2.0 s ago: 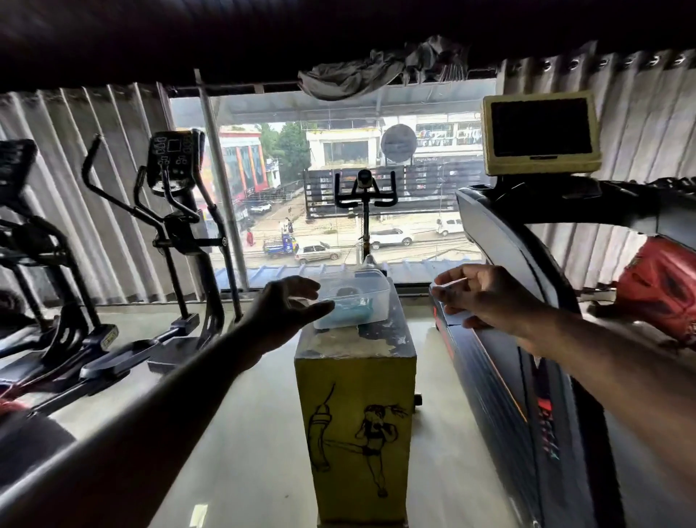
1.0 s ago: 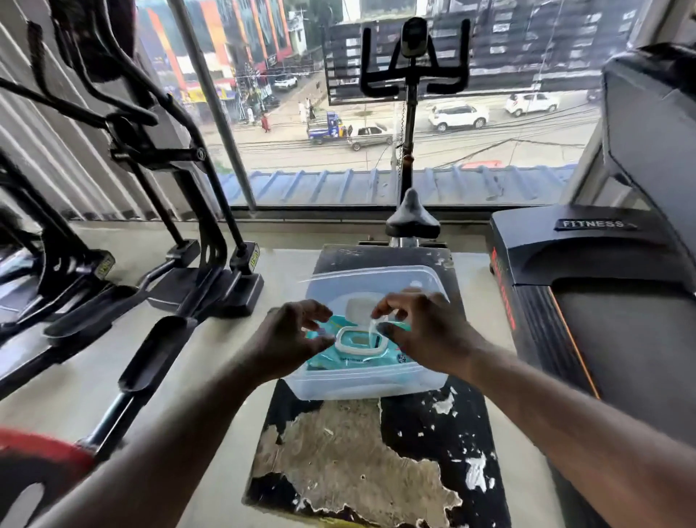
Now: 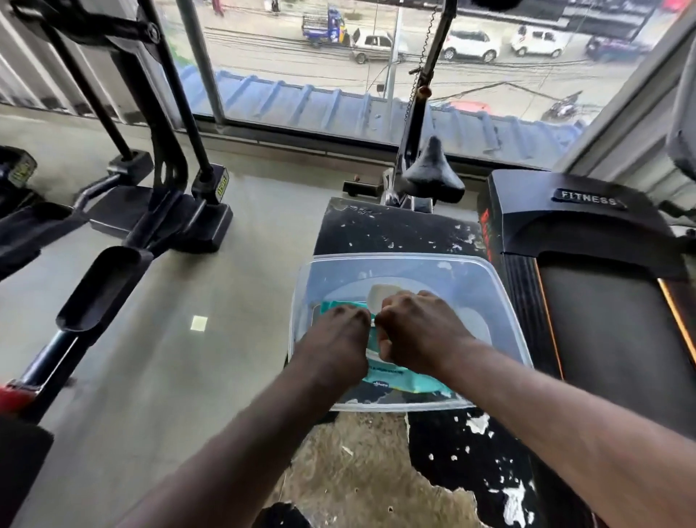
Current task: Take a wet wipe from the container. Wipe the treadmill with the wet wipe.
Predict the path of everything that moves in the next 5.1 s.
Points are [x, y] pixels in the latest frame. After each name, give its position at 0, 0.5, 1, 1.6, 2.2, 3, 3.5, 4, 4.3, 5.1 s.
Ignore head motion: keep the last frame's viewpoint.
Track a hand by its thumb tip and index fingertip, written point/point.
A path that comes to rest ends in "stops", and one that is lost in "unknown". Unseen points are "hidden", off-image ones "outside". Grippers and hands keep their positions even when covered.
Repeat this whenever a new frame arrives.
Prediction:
white wet wipe: [405, 331] [401, 328] [400, 315] [400, 297] [477, 307] [549, 358] outside hidden hidden hidden
teal wet wipe pack with flip lid: [376, 355] [386, 351] [380, 354] [385, 344] [386, 344] [374, 329] [371, 345] [391, 359] [391, 359] hidden
left hand: [362, 353]/[368, 332] [358, 350]/[367, 328] [357, 354]/[365, 339] [361, 356]/[366, 325] [422, 332]/[376, 287] [389, 365]/[375, 353] [509, 444]/[517, 423] unknown
right hand: [386, 334]/[390, 334] [390, 333]/[393, 324] [383, 335]/[386, 331] [431, 269]/[424, 276] [498, 263]/[494, 269] [572, 313]/[566, 324] outside unknown

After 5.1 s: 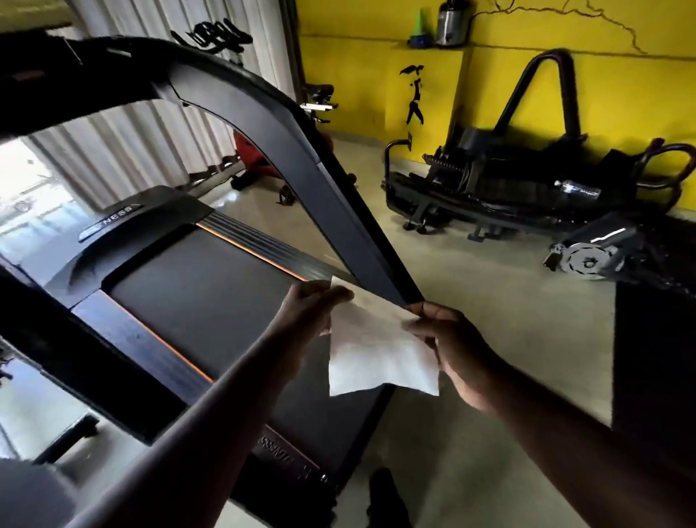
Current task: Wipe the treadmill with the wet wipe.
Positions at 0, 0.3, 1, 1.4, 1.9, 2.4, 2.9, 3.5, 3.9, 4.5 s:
white wet wipe: [377, 346] [363, 292] [302, 186] [283, 153] [238, 18] [183, 30] [163, 35] [136, 17] [124, 16] [127, 29]
left hand: [350, 296]/[345, 312] [336, 262]/[331, 270] [278, 182]/[276, 189] [255, 152]/[260, 155] [226, 10]/[231, 24] [177, 26]/[173, 27] [161, 35]/[160, 35] [129, 14]/[129, 17] [118, 21]/[115, 20] [111, 31]/[111, 35]
right hand: [401, 327]/[395, 322] [371, 267]/[375, 259] [321, 171]/[324, 168] [298, 142]/[303, 146] [234, 6]/[238, 11] [189, 8]/outside [170, 27]/[167, 22] [136, 7]/[144, 18] [120, 2]/[131, 13] [130, 34]/[129, 32]

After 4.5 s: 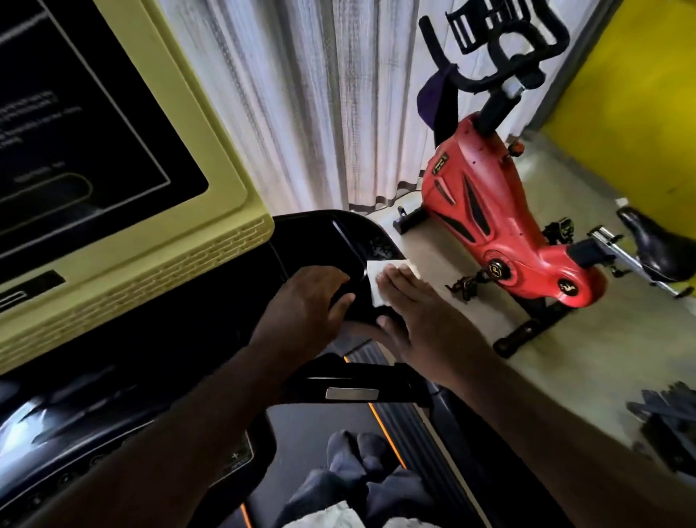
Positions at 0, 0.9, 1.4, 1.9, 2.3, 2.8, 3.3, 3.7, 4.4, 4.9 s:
white wet wipe: [386, 279] [345, 222] [323, 213] [317, 212] [392, 247] [402, 272] [399, 270] [384, 267] [405, 288] [407, 293]
left hand: [349, 296]/[344, 286] [348, 286]/[335, 291] [348, 286]/[336, 292] [348, 287]/[336, 291] [348, 285]/[335, 292] [347, 284]/[335, 290] [345, 286]/[340, 269] [346, 286]/[341, 245] [347, 287]/[343, 243] [350, 287]/[346, 241]
right hand: [391, 315]/[386, 282] [357, 232]/[342, 214] [337, 215]/[320, 200] [328, 211]/[310, 201] [392, 255]/[393, 242] [404, 282]/[395, 254] [404, 288]/[398, 259] [378, 289]/[386, 247] [369, 351]/[396, 273] [369, 354]/[397, 281]

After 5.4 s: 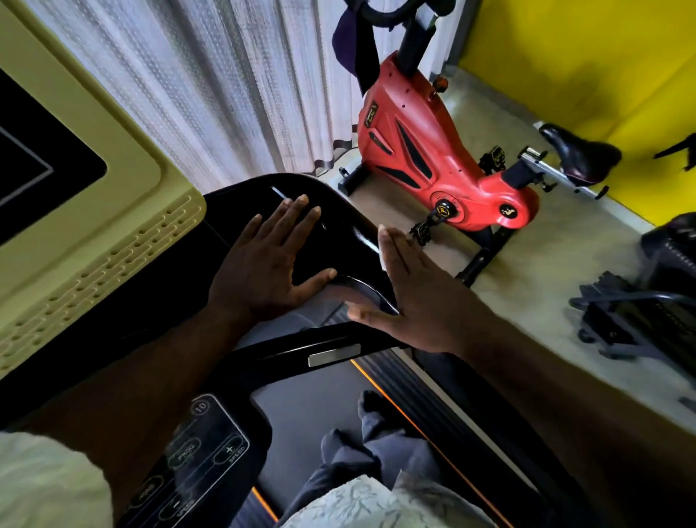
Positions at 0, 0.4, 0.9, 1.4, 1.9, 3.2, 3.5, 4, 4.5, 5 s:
white wet wipe: [384, 250] [410, 293] [390, 279] [398, 257] [360, 206] [317, 185] [316, 203] [245, 180] [191, 253] [181, 269]
left hand: [330, 269]/[311, 206] [331, 272]/[310, 208] [332, 271]/[311, 206] [333, 270]/[312, 205] [330, 270]/[308, 206] [329, 272]/[296, 210] [310, 263]/[287, 221] [247, 323]/[212, 303] [177, 337]/[168, 351] [152, 369]/[151, 370]
right hand: [356, 314]/[391, 233] [374, 369]/[412, 269] [358, 362]/[376, 285] [377, 303]/[404, 240] [364, 256]/[351, 199] [326, 191]/[311, 185] [330, 221]/[313, 208] [233, 200]/[235, 178] [199, 288]/[181, 268] [211, 309]/[172, 294]

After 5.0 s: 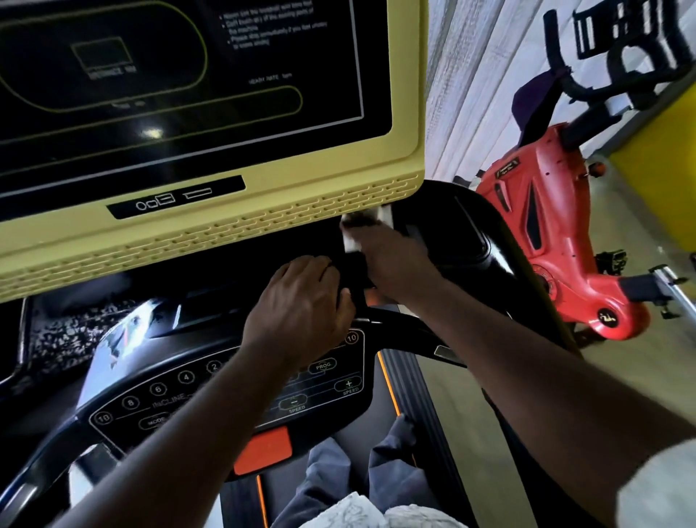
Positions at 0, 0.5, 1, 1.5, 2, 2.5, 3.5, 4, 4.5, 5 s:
white wet wipe: [364, 226] [370, 255] [446, 270] [469, 275] [503, 262] [482, 223] [442, 241] [426, 249] [420, 201] [420, 198]
left hand: [338, 290]/[325, 291] [323, 289]/[323, 288] [334, 288]/[330, 275] [376, 284]/[373, 267] [381, 286]/[369, 274] [377, 282]/[370, 272] [381, 280]/[371, 275] stops
right hand: [370, 268]/[346, 242] [377, 287]/[347, 267] [456, 301]/[430, 282] [470, 297]/[451, 289] [469, 297]/[479, 252] [451, 265]/[461, 257] [446, 234]/[438, 237] [423, 235]/[419, 230] [424, 209]/[419, 201] [439, 225]/[430, 227]

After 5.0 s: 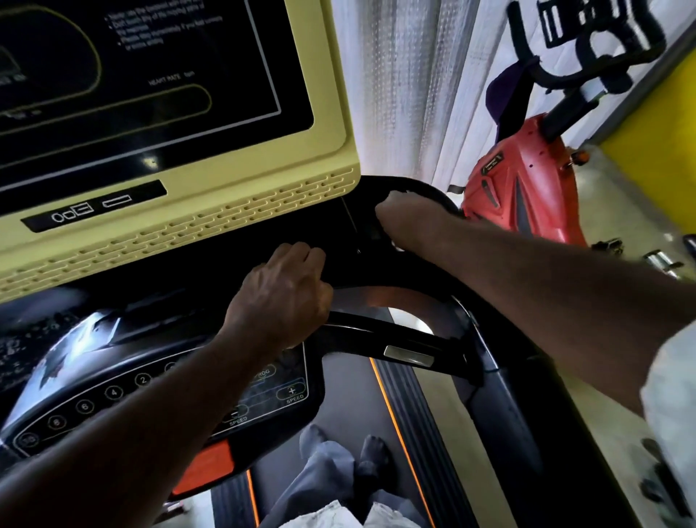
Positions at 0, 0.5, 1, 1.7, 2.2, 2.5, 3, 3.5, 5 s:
white wet wipe: [371, 195] [369, 192] [367, 189] [388, 245] [387, 249] [373, 281] [463, 328] [385, 339] [430, 360]
left hand: [321, 280]/[315, 276] [319, 280]/[314, 276] [321, 279]/[314, 275] [320, 282]/[311, 278] [320, 278]/[312, 274] [321, 285]/[310, 281] [315, 289]/[307, 281] [316, 329]/[314, 299] [319, 333]/[330, 311]
right hand: [390, 221]/[385, 224] [375, 222]/[373, 224] [363, 193]/[368, 188] [397, 243]/[392, 252] [408, 260]/[391, 257] [402, 285]/[379, 280] [481, 361]/[464, 352] [364, 352]/[369, 325] [357, 366]/[416, 350]

